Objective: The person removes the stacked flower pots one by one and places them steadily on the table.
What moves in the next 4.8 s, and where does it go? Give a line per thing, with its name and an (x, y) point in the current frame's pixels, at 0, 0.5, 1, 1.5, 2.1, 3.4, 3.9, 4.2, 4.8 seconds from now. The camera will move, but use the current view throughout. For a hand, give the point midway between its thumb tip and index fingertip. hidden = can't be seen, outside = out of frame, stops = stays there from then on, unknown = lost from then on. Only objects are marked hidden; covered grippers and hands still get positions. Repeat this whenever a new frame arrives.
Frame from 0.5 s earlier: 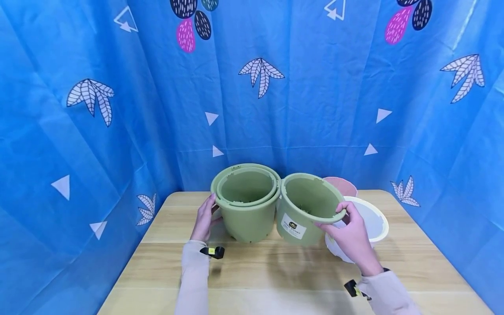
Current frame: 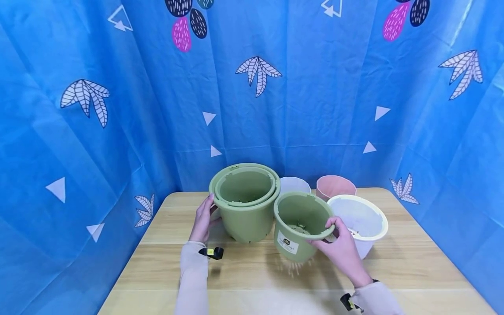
small green flower pot with label: (302, 227) (298, 233) (299, 232) (292, 239) stops
right hand: (314, 235) (309, 243) (308, 242) (309, 237) (324, 229) (252, 196) (246, 206) stops

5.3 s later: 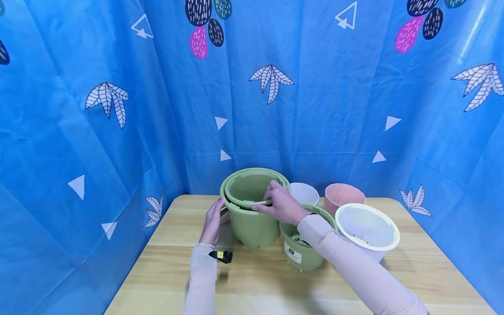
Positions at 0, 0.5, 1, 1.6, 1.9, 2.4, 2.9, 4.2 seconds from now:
right hand: (256, 210) (258, 205) (256, 195) (258, 182) (257, 182) (256, 185) (255, 186) (260, 177)

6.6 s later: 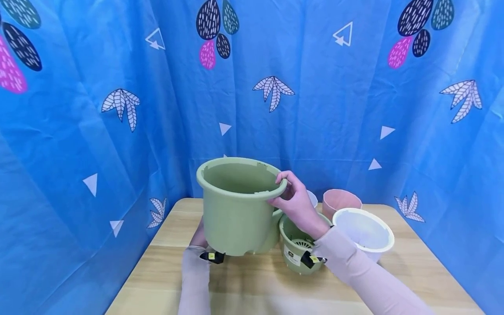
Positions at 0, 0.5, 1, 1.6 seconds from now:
medium green flower pot: (239, 206) (240, 220) (237, 237) (237, 248)
right hand: (268, 191) (267, 205) (264, 224) (259, 243)

